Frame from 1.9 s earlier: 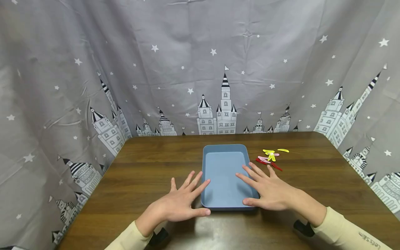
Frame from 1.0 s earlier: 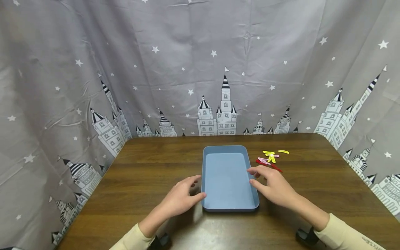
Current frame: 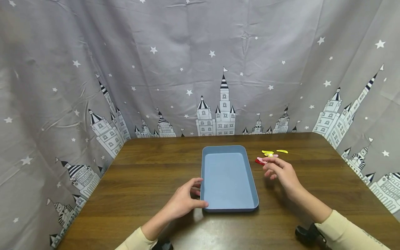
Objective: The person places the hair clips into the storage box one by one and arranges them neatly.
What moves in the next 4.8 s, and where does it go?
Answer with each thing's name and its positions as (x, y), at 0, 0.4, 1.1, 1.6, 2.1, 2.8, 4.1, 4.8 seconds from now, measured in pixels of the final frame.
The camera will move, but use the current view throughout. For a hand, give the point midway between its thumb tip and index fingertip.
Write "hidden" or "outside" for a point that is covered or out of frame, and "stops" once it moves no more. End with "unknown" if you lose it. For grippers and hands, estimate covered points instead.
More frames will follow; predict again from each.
right hand: (257, 162) (259, 160) (269, 158) (270, 158) (269, 164) stops

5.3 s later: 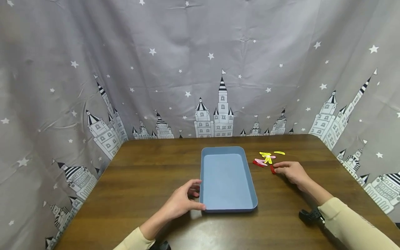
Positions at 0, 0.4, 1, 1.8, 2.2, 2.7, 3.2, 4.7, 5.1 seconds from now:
red hair clip: (273, 169) (273, 170) (272, 169) (273, 169) (273, 169) (273, 169) (274, 169) (263, 156) (256, 154)
right hand: (266, 169) (266, 170) (265, 171) (267, 171) (267, 170) (268, 171) (269, 170) (258, 157) (251, 156)

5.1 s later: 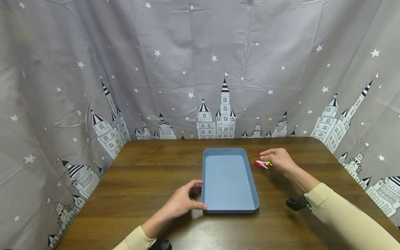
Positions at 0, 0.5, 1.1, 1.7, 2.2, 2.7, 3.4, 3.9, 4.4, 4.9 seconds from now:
red hair clip: (258, 156) (251, 154) (241, 151) (230, 151) (222, 152) (216, 153) (214, 156) (212, 157) stops
right hand: (253, 157) (245, 154) (236, 152) (226, 152) (218, 153) (212, 154) (209, 156) stops

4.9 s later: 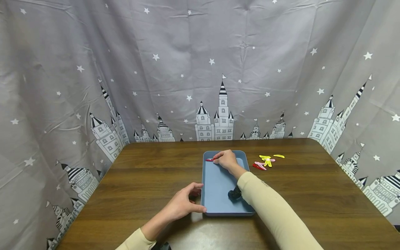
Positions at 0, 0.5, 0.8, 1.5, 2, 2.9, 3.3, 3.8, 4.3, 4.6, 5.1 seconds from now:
right hand: (206, 160) (206, 160) (206, 160) (207, 160) (207, 159) (216, 156) (227, 152) (242, 150) (253, 148) (259, 148) (266, 151)

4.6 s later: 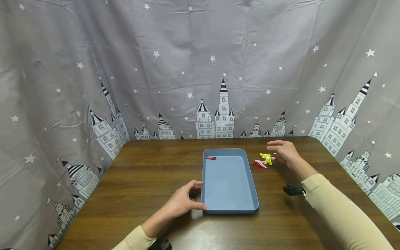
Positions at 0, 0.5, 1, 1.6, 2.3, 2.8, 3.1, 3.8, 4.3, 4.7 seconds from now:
right hand: (259, 146) (267, 149) (271, 151) (273, 152) (273, 154) (271, 156) (270, 157) (271, 158) stops

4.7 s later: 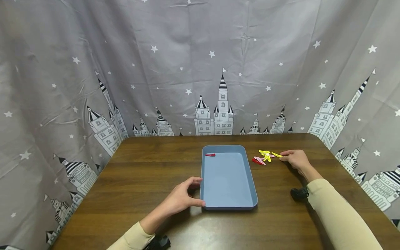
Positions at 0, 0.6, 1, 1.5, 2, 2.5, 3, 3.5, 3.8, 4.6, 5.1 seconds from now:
yellow hair clip: (277, 155) (277, 156) (277, 155) (278, 154) (275, 151) (267, 149) (261, 147) (251, 146) (244, 146) (228, 149) (221, 152)
right hand: (272, 157) (272, 157) (272, 156) (273, 156) (270, 153) (262, 151) (256, 148) (247, 147) (240, 147) (223, 149) (216, 153)

